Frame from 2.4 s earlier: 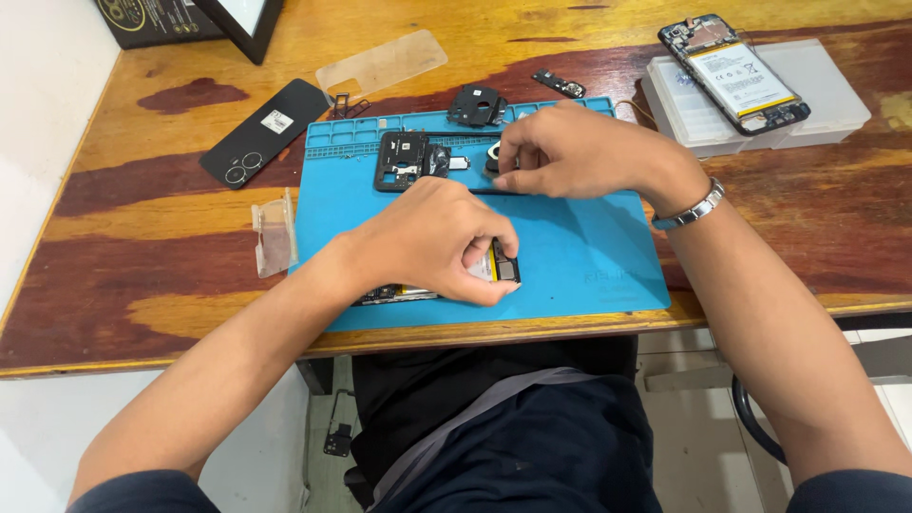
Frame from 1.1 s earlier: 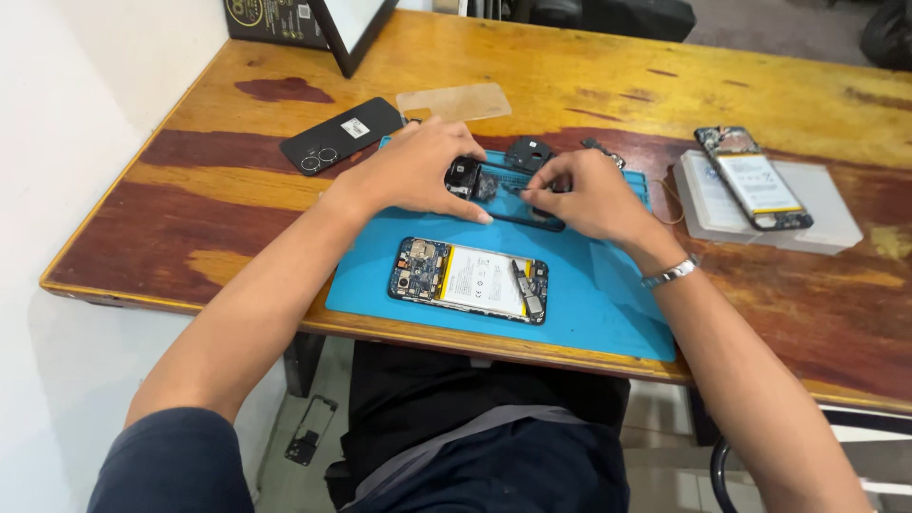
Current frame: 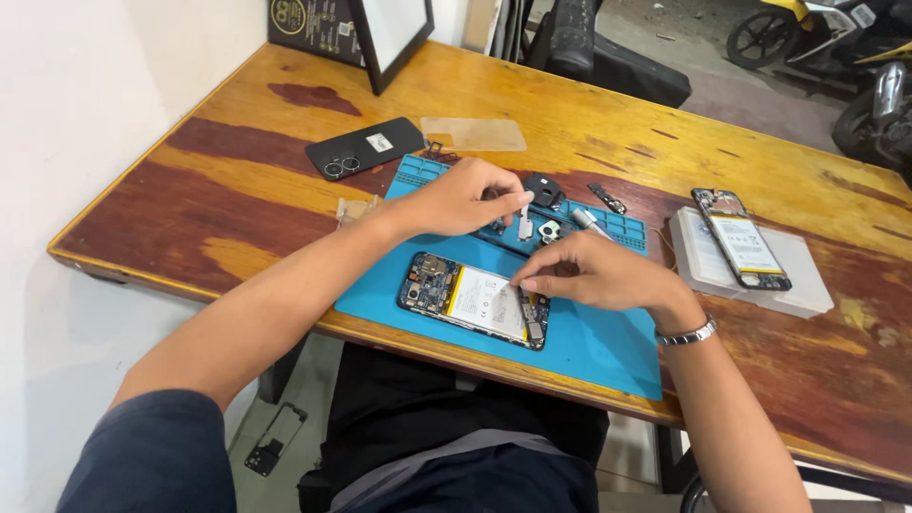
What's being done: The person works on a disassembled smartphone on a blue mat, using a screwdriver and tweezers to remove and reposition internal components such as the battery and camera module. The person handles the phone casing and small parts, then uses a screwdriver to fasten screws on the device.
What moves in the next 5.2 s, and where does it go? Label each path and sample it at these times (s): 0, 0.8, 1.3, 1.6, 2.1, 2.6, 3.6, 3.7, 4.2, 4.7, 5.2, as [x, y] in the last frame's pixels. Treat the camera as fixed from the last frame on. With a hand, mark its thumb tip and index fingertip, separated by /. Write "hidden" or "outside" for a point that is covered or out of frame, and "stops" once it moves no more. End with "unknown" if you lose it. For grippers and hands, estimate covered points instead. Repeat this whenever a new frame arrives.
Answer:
opened smartphone with white battery and exposed mainboard: [475, 301] [475, 301] [475, 301] [475, 301] [475, 301] [475, 301] [475, 301] [475, 301] [476, 306] [462, 298] [462, 282]
small silver metal shield plate: [526, 225] [526, 295] [524, 320] [522, 321] [523, 323] [520, 334] [524, 322] [524, 322] [527, 328] [521, 312] [525, 277]
small black and silver speaker module: [530, 313] [570, 278] stops
left hand: [528, 200]/[514, 218] [533, 274]/[521, 283] [528, 305]/[520, 308] [529, 310]/[521, 308] [528, 314]/[522, 314] [523, 327]/[515, 312] [520, 358]/[549, 295] [520, 359]/[538, 291] [511, 355]/[535, 289] [510, 340]/[524, 275] [514, 309]/[527, 245]
right hand: [528, 291]/[513, 285] [574, 247]/[577, 259] [559, 248]/[566, 260] [556, 250]/[564, 260] [558, 250]/[566, 257] [557, 249]/[564, 258] [557, 252]/[565, 259] [559, 252]/[567, 257] [560, 239]/[564, 239] [560, 233]/[567, 239] [554, 228]/[567, 244]

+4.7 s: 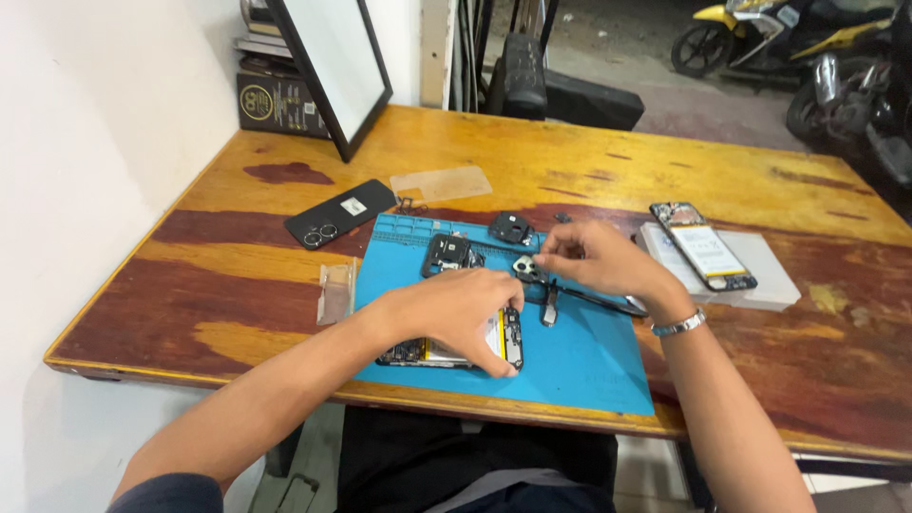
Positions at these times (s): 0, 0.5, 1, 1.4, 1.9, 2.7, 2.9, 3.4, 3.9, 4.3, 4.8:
opened smartphone with white battery and exposed mainboard: [450, 343] [449, 327] [492, 262] [499, 266] [500, 269] [501, 271] [501, 271] [505, 263] [493, 278] [458, 330] [457, 346]
small silver metal shield plate: [513, 346] [511, 311] [517, 208] [526, 216] [527, 221] [530, 214] [531, 213] [532, 209] [522, 218] [526, 330] [521, 358]
left hand: [506, 376]/[511, 309] [505, 345]/[509, 279] [509, 223]/[504, 202] [515, 233]/[518, 211] [509, 223]/[517, 210] [519, 233]/[518, 225] [518, 229]/[515, 229] [520, 235]/[523, 214] [511, 218]/[512, 231] [517, 312]/[518, 307] [517, 344]/[498, 328]
right hand: [539, 264]/[546, 268] [532, 259]/[548, 272] [523, 236]/[517, 247] [537, 222]/[527, 234] [534, 228]/[522, 229] [538, 227]/[523, 231] [538, 225]/[525, 228] [554, 206]/[538, 234] [541, 216]/[526, 240] [553, 205]/[552, 244] [518, 305]/[518, 246]

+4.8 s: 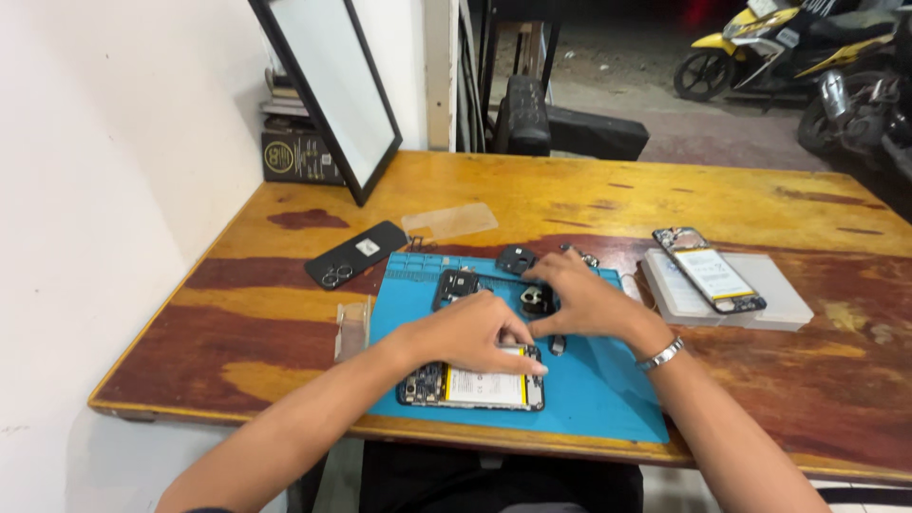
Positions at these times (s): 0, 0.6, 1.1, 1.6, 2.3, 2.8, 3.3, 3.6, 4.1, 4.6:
black plastic phone midframe: [493, 292] [510, 241] [505, 259] [469, 243] [459, 247] [456, 248] stops
left hand: [531, 374]/[513, 359] [550, 331]/[521, 322] [492, 283]/[492, 222] [459, 267]/[459, 214] [440, 273]/[436, 218] [483, 297]/[488, 288] [491, 281]/[487, 281] [492, 293]/[486, 286] [479, 256]/[474, 254] [489, 277]/[499, 251]
right hand: [531, 335]/[528, 277] [537, 285]/[546, 229] [536, 294]/[545, 231] [572, 246]/[576, 243] [575, 236]/[586, 245] [573, 228]/[578, 231] [563, 237]/[569, 216] [564, 236]/[561, 208] [574, 230]/[563, 207] [571, 233]/[560, 211]

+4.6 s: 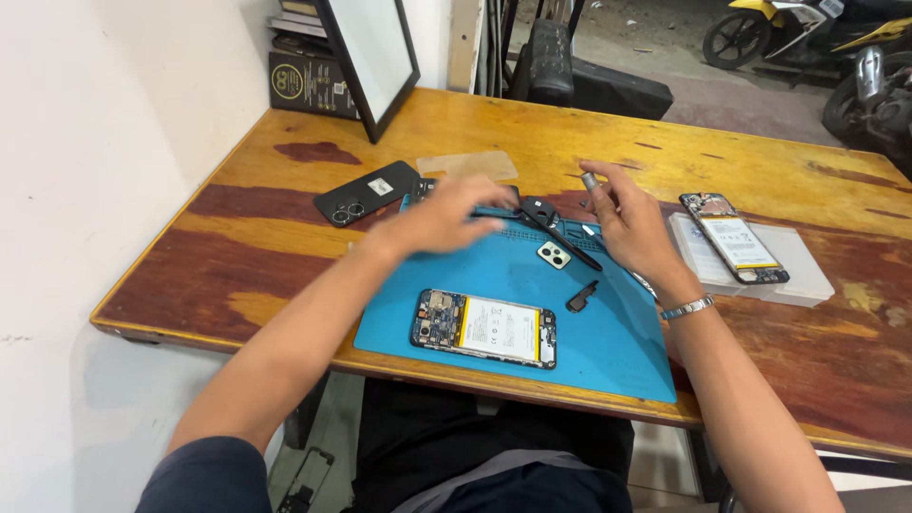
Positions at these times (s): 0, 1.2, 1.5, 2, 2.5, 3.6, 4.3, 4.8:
black plastic phone midframe: [467, 194] [465, 163] [488, 194] [503, 321] [483, 329] [494, 322] [492, 316] [492, 313]
silver precision screwdriver: [596, 192] [607, 225] [597, 222] [574, 243] [569, 252] [568, 266] stops
long black stick tool: [556, 235] [578, 216] [572, 213] [572, 226] stops
left hand: [502, 230]/[514, 204] [438, 146]/[440, 173] [461, 194]/[463, 192] [463, 357]/[479, 267] [447, 373]/[449, 284] [473, 371]/[464, 284] [465, 364]/[454, 275] [465, 354]/[445, 281]
right hand: [592, 191]/[583, 166] [590, 230]/[593, 220] [570, 221]/[583, 218] [550, 254]/[551, 236] [540, 267]/[536, 251] [542, 366]/[525, 296] [537, 360]/[522, 287] [534, 360]/[527, 285]

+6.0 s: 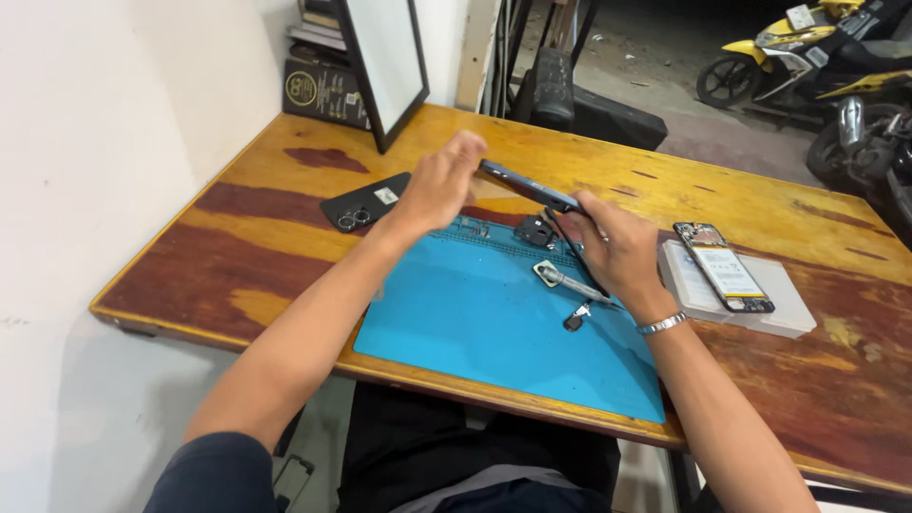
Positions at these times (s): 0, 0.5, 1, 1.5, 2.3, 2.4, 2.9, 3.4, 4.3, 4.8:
opened smartphone with white battery and exposed mainboard: [533, 190] [528, 195] [525, 205] [531, 214] [538, 259] [536, 258] [530, 246] [491, 231] [491, 261] [498, 283]
black plastic phone midframe: [533, 187] [528, 192] [524, 202] [528, 211] [536, 256] [535, 255] [531, 244] [492, 229] [494, 256] [498, 280]
left hand: [474, 144]/[482, 156] [494, 184]/[502, 167] [502, 207]/[505, 190] [516, 223]/[516, 196] [545, 235]/[552, 225] [543, 233]/[549, 230] [522, 189]/[527, 203] [446, 137]/[464, 176] [518, 213]/[485, 227] [531, 230]/[503, 246]
right hand: [573, 216]/[575, 195] [570, 215]/[570, 194] [561, 222]/[562, 202] [549, 228]/[556, 203] [550, 241]/[561, 248] [544, 239]/[560, 252] [514, 259]/[552, 260] [496, 277]/[536, 291] [503, 275]/[544, 298] [508, 287]/[549, 309]

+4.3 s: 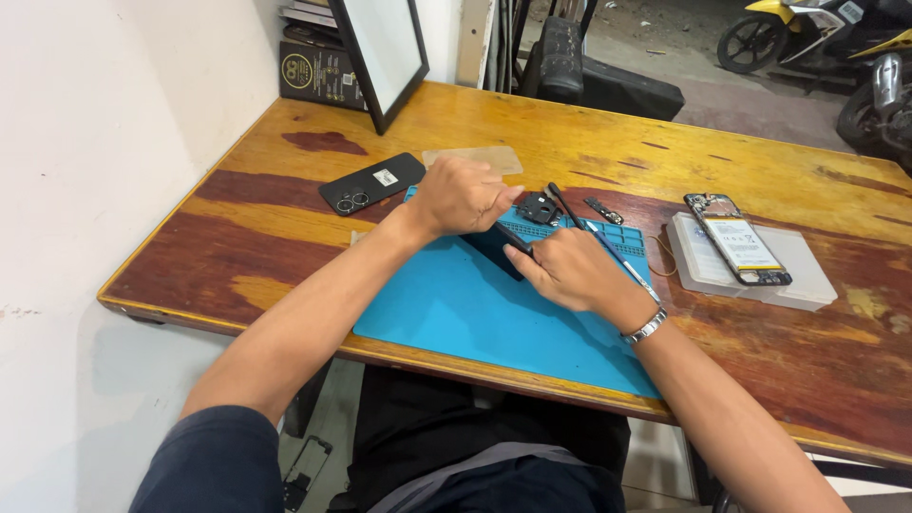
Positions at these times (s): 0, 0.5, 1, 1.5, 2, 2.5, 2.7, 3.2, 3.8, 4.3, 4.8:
opened smartphone with white battery and exposed mainboard: [493, 239] [499, 262] [497, 264] [500, 257] [500, 237] [505, 257] [495, 245] [495, 216] [493, 231] [494, 233] [516, 212]
black plastic phone midframe: [497, 235] [501, 259] [502, 261] [503, 256] [506, 235] [508, 258] [498, 245] [500, 215] [494, 230] [495, 232] [522, 209]
left hand: [521, 190]/[488, 205] [533, 206]/[505, 224] [541, 221]/[510, 231] [536, 202]/[504, 223] [479, 152]/[480, 198] [516, 179]/[486, 219] [485, 154]/[476, 213] [441, 109]/[469, 164] [465, 147]/[464, 204] [478, 143]/[454, 197] [502, 145]/[512, 155]
right hand: [507, 253]/[550, 276] [512, 265]/[555, 287] [514, 267]/[553, 286] [515, 257]/[545, 273] [501, 262]/[531, 273] [501, 270]/[537, 282] [488, 278]/[528, 264] [502, 245]/[509, 237] [495, 262]/[490, 218] [493, 258]/[491, 213] [521, 227]/[530, 226]

